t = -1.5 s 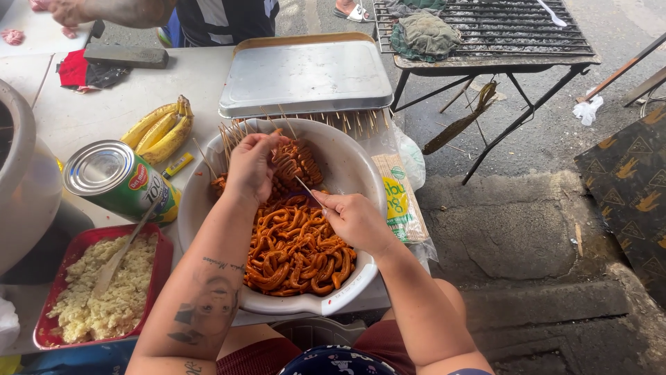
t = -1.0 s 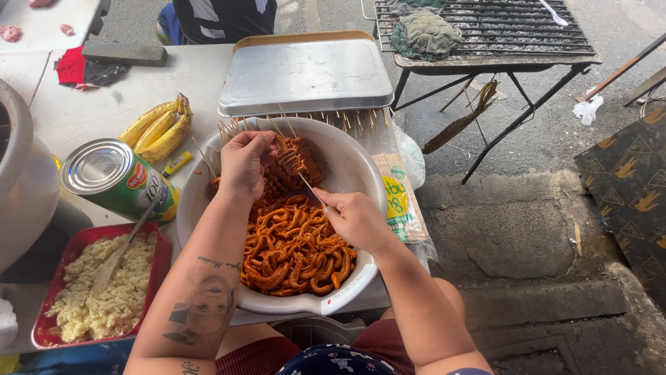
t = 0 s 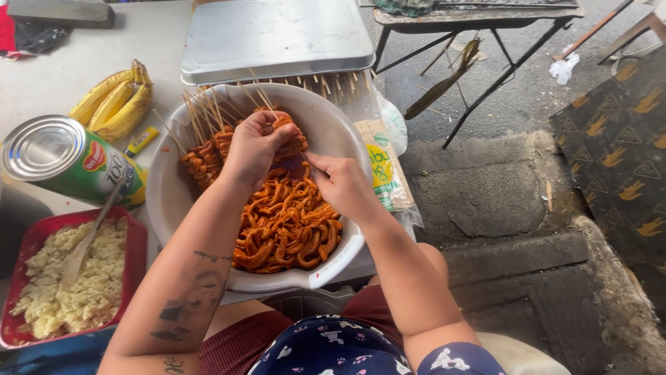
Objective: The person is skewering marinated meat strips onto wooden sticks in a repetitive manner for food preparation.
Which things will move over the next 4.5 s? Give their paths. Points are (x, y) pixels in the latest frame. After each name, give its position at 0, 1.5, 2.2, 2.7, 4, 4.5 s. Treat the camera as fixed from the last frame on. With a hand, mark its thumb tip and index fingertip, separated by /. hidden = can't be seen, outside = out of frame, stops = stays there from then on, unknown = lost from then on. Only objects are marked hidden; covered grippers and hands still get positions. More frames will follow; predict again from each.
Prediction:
wooden skewer with marinated meat: (288, 135) (325, 105) (312, 111) (286, 137) (280, 150) (278, 143)
left hand: (295, 127)/(288, 122) (298, 190)/(313, 170) (293, 145)/(299, 122) (247, 104)/(234, 109) (239, 109)/(231, 106) (238, 105)/(233, 102)
right hand: (310, 168)/(299, 150) (323, 151)/(323, 125) (319, 156)/(316, 133) (310, 176)/(299, 158) (310, 181)/(295, 164) (310, 183)/(296, 166)

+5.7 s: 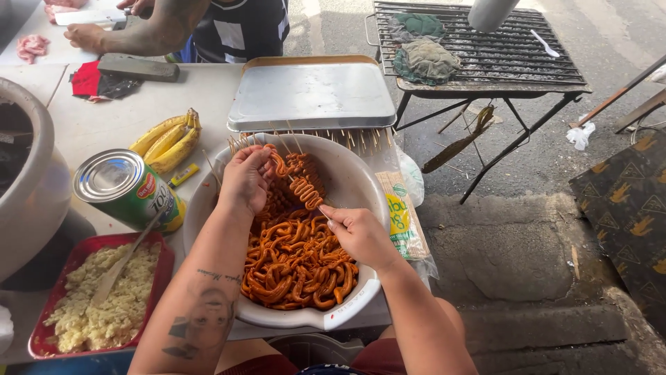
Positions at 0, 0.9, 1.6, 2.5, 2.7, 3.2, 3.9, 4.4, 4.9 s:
wooden skewer with marinated meat: (305, 192) (306, 186) (303, 188) (304, 181) (303, 182) (303, 172) (301, 178) stops
left hand: (268, 150)/(259, 150) (277, 148)/(283, 165) (274, 152)/(270, 153) (293, 154)/(287, 156) (306, 163)/(297, 162) (323, 181)/(313, 173) (243, 135)/(251, 141) (277, 157)/(282, 157) (275, 168)/(282, 166)
right hand: (332, 221)/(319, 209) (330, 220)/(316, 205) (328, 223)/(316, 209) (329, 220)/(318, 205) (328, 220)/(317, 203) (329, 213)/(318, 199) (331, 218)/(323, 222) stops

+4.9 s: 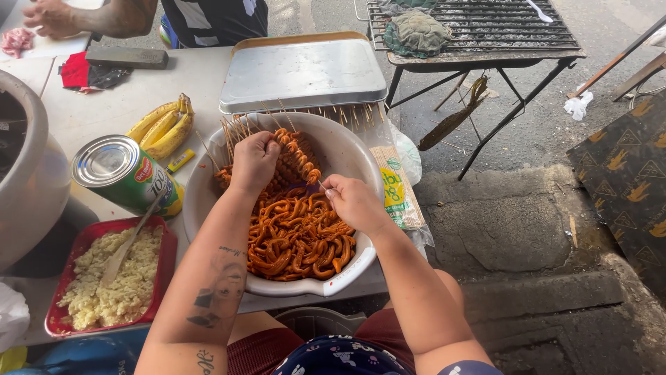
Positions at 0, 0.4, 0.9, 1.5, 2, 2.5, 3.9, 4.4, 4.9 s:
wooden skewer with marinated meat: (298, 158) (331, 112) (305, 158) (309, 163) stops
left hand: (271, 144)/(277, 143) (275, 167)/(280, 144) (288, 171)/(292, 154) (325, 210)/(329, 207) (283, 234)/(287, 238) (269, 236)/(284, 241) (265, 261)/(272, 242) (283, 252)/(290, 252) (282, 241)/(288, 244)
right hand: (331, 191)/(321, 197) (373, 138)/(367, 135) (305, 124)/(304, 128) (396, 219)/(395, 208) (391, 243)/(398, 238) (388, 232)/(395, 232) unknown

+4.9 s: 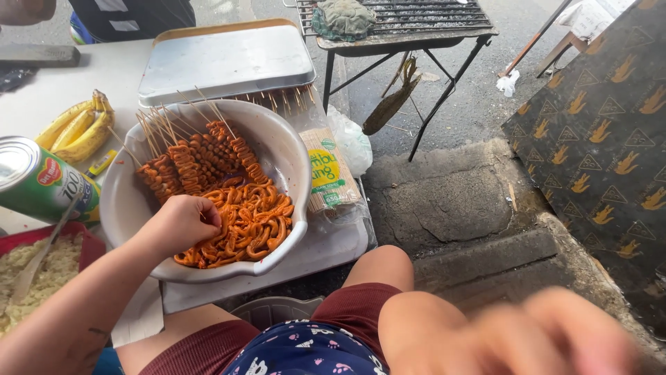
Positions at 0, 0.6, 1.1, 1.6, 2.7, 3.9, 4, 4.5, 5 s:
wooden skewer: hidden (384, 171) (257, 117) (255, 142) (212, 138) (224, 146) (229, 147) (228, 151) (230, 153)
orange marinated meat strip: hidden hidden (231, 116) (242, 148) (180, 109) (192, 114) (200, 114) stops
left hand: (208, 232)/(215, 234) (257, 231)/(244, 193) (227, 110)/(235, 102) (246, 153)/(253, 137) (170, 100)/(165, 107) (188, 109)/(181, 116) (197, 110)/(188, 117) (182, 108)/(175, 117) (184, 115)/(182, 112)
right hand: outside (347, 244)/(342, 231) (266, 162)/(255, 136) (263, 160)/(252, 157) (246, 175)/(228, 157) (254, 173)/(237, 158) (254, 172)/(235, 156) (251, 170)/(232, 155) (256, 173)/(237, 160)

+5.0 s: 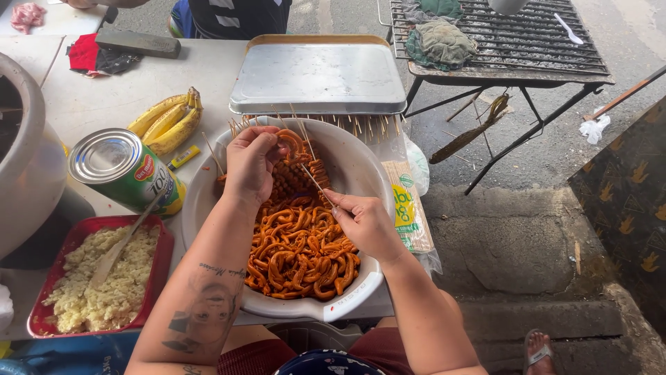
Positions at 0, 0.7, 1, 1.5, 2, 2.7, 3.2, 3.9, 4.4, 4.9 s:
wooden skewer: (315, 183) (316, 178) (312, 183) (312, 182) (320, 179) (312, 185) (314, 178) (312, 182) (315, 180) (328, 180)
orange marinated meat strip: (291, 142) (302, 154) (293, 157) (294, 155) (316, 160) (294, 157) (303, 160) (298, 162) (306, 163) (323, 167)
left hand: (277, 136)/(276, 132) (282, 132)/(291, 144) (276, 133)/(265, 137) (284, 136)/(279, 139) (310, 145)/(302, 152) (277, 137)/(273, 137) (292, 138)/(288, 144) (280, 132)/(274, 140) (292, 136)/(287, 143) (320, 151)/(311, 151)

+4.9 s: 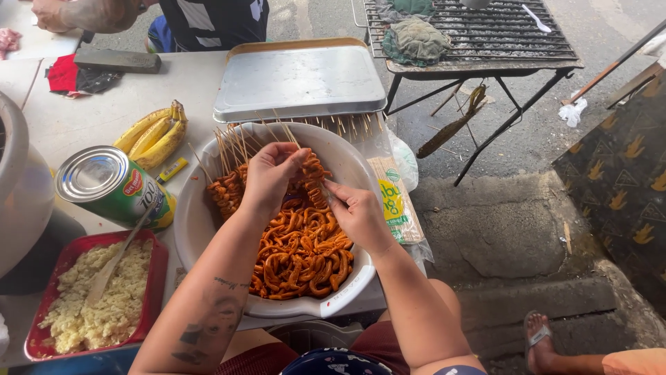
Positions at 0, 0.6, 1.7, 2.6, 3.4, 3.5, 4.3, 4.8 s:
wooden skewer: (317, 177) (313, 176) (349, 152) stops
orange marinated meat strip: (311, 166) (305, 166) (348, 142) stops
left hand: (307, 150)/(299, 151) (316, 161)/(305, 159) (332, 229)/(335, 214) (319, 273)/(298, 264) (290, 243)/(289, 238) (291, 246)/(289, 241) (257, 298)/(268, 224) (243, 251)/(252, 225)
right hand: (328, 197)/(317, 180) (326, 197)/(315, 184) (353, 185)/(351, 165) stops

